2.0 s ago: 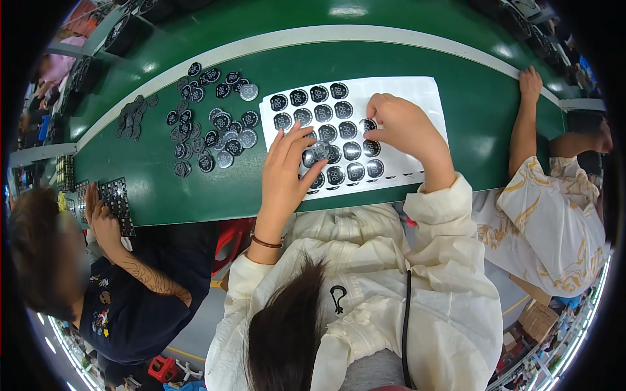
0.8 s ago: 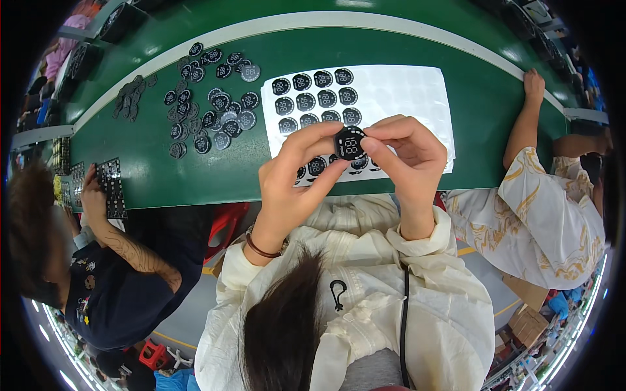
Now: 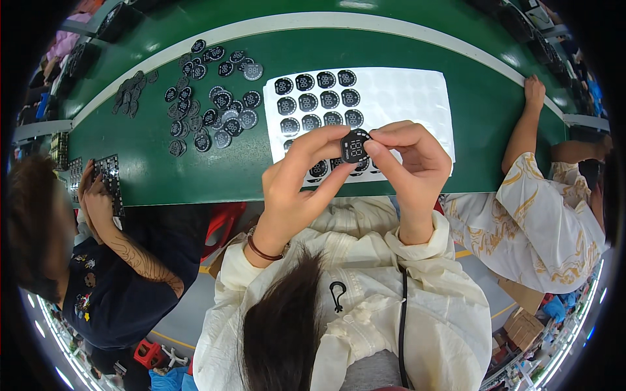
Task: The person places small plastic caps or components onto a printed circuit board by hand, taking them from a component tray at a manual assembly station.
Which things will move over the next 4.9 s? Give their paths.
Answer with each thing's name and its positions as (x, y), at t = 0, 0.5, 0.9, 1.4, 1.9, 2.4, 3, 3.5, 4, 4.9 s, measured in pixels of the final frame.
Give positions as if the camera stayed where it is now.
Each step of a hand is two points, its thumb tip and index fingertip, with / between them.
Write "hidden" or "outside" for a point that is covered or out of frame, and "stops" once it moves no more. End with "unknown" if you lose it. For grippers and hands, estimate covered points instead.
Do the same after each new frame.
round black display sticker: (356, 146) (355, 149) (356, 144) (266, 103) (258, 101) stops
dark grey plastic disc: (355, 147) (355, 149) (356, 144) (267, 103) hidden hidden hidden hidden hidden hidden
dark grey plastic disc: hidden hidden hidden hidden hidden (185, 131) (324, 144) (344, 164) (341, 155) (339, 152)
left hand: (347, 163)/(340, 129) (347, 163)/(342, 130) (352, 165)/(343, 129) (266, 114)/(253, 97) (196, 129)/(183, 125) (199, 123)/(185, 118) (317, 151)/(302, 144) (345, 181)/(346, 150) (342, 169)/(341, 140) (340, 165)/(338, 137)
right hand: (367, 149)/(374, 134) (366, 153)/(374, 143) (382, 127)/(392, 111) (392, 134)/(390, 132) (398, 134)/(397, 136) (396, 135)/(396, 137) (344, 157)/(343, 146) (353, 164)/(356, 162) (382, 149)/(385, 125) (381, 148)/(384, 132)

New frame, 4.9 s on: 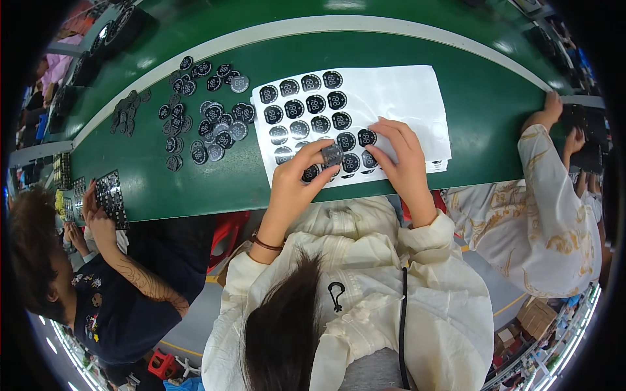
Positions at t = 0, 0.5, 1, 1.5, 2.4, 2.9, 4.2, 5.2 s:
round black display sticker: (367, 138) (371, 151) (360, 171) (363, 170) (363, 171) (357, 167) (214, 111) (214, 111)
dark grey plastic disc: (332, 155) (331, 153) (357, 172) (362, 171) (362, 172) (357, 167) hidden hidden
left hand: (335, 168)/(329, 141) (334, 168)/(328, 140) (350, 188)/(351, 148) unknown
right hand: (374, 148)/(375, 131) (374, 153)/(381, 141) (368, 174)/(381, 163) (370, 172)/(384, 164) (368, 170)/(381, 166) (397, 141)/(382, 133) (403, 148)/(402, 153) unknown

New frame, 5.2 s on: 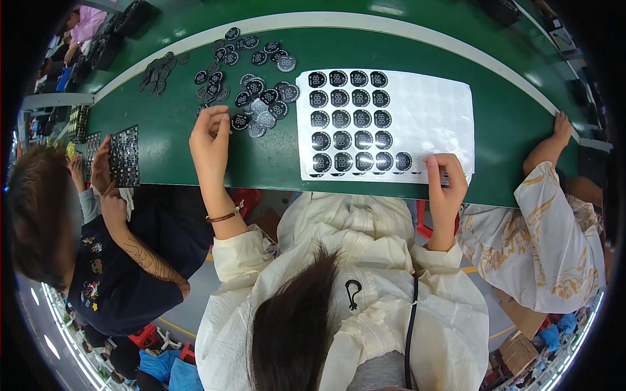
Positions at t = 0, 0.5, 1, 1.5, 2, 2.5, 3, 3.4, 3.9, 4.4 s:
round black display sticker: (403, 161) (403, 161) (403, 161) (403, 161) (403, 161) (403, 161) (406, 172) (408, 169) (408, 171) (405, 175)
dark grey plastic disc: (219, 120) (291, 121) (384, 179) (377, 211) (356, 163) (358, 168) stops
left hand: (227, 116)/(226, 109) (276, 132)/(276, 118) (368, 189)/(379, 169) (369, 224)/(380, 190) (356, 177)/(352, 152) stops

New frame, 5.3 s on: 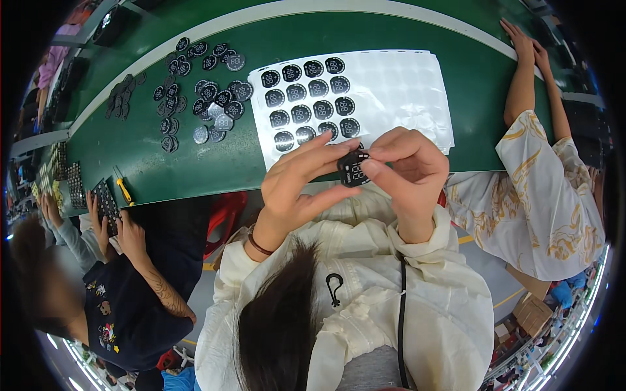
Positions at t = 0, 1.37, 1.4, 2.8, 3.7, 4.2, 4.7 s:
round black display sticker: (354, 168) (363, 171) (363, 171) (359, 164) (215, 123) (234, 108) (234, 108)
dark grey plastic disc: (350, 166) (363, 172) (363, 172) (360, 165) (217, 124) hidden hidden
left hand: (360, 187)/(339, 145) (369, 191)/(354, 145) (368, 190)/(354, 145) (358, 178)/(347, 142) (220, 130)/(202, 120) (175, 146)/(158, 144) (169, 145)/(158, 147)
right hand: (364, 169)/(376, 154) (367, 173)/(386, 163) (367, 173)/(386, 163) (363, 148)/(381, 136) (390, 124)/(388, 114) (404, 126)/(401, 119) (390, 129)/(386, 122)

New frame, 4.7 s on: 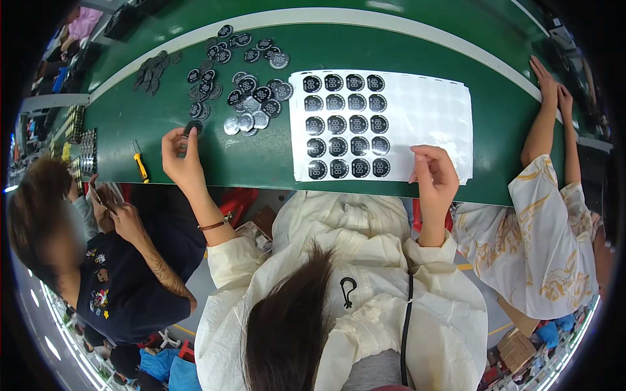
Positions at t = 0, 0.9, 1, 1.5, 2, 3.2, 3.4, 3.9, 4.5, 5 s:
round black display sticker: (376, 83) (376, 83) (376, 83) (376, 83) (376, 83) (376, 83) (376, 83) (375, 84) (396, 86) (374, 147)
dark grey plastic disc: (193, 129) (362, 160) (359, 166) (339, 166) (349, 161) (342, 143) (342, 143) (341, 140) (342, 136) (372, 149)
dark grey plastic disc: hidden (362, 147) (361, 152) (335, 153) (223, 124) (224, 118) stops
left hand: (196, 130)/(185, 130) (348, 166)/(345, 137) (348, 166)/(347, 133) (335, 169)/(336, 138) (234, 120)/(210, 105) (341, 159)/(338, 132) (340, 159)/(339, 132) (341, 155)/(338, 130) (339, 152)/(335, 124) (364, 164)/(367, 120)
right hand: (417, 155)/(414, 149) (368, 162)/(372, 168) (364, 170)/(369, 174) (351, 171)/(351, 169) (361, 163)/(364, 162) (379, 95)/(388, 77) (379, 96)/(387, 77) (380, 95)/(382, 77) (401, 90)/(401, 76) (385, 151)/(392, 140)

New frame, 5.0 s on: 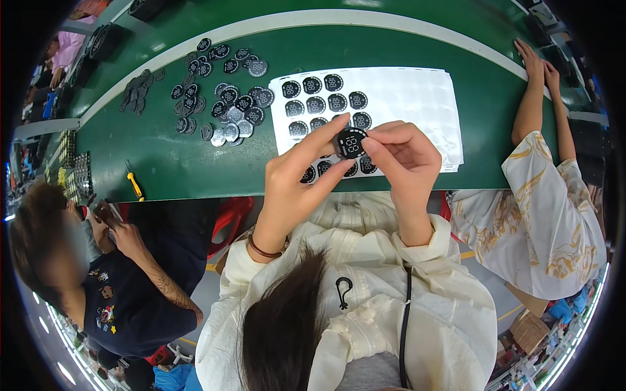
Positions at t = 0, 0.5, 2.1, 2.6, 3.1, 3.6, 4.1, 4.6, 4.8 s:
round black display sticker: (351, 143) (357, 147) (361, 143) (350, 149) (299, 113) (255, 68) hidden hidden hidden
dark grey plastic disc: (346, 145) (356, 149) (361, 144) (350, 149) (301, 112) hidden hidden hidden hidden
black circuit board panel: hidden (183, 168) (183, 168) (183, 168) (183, 168) (178, 169) (195, 147) (302, 129) (306, 114)
left hand: (346, 162)/(343, 117) (351, 167)/(351, 121) (355, 160)/(352, 123) (349, 162)/(345, 130) (273, 196)/(269, 192) (195, 198)/(208, 200) (195, 202)/(201, 187) (237, 160)/(271, 139) (245, 142)/(274, 124)
right hand: (365, 146)/(371, 134) (372, 150)/(381, 144) (373, 147)/(381, 141) (358, 142)/(364, 138) (306, 109)/(315, 112) (256, 67)/(269, 66) (306, 101)/(298, 93) (361, 146)/(356, 132) (391, 141)/(403, 114)

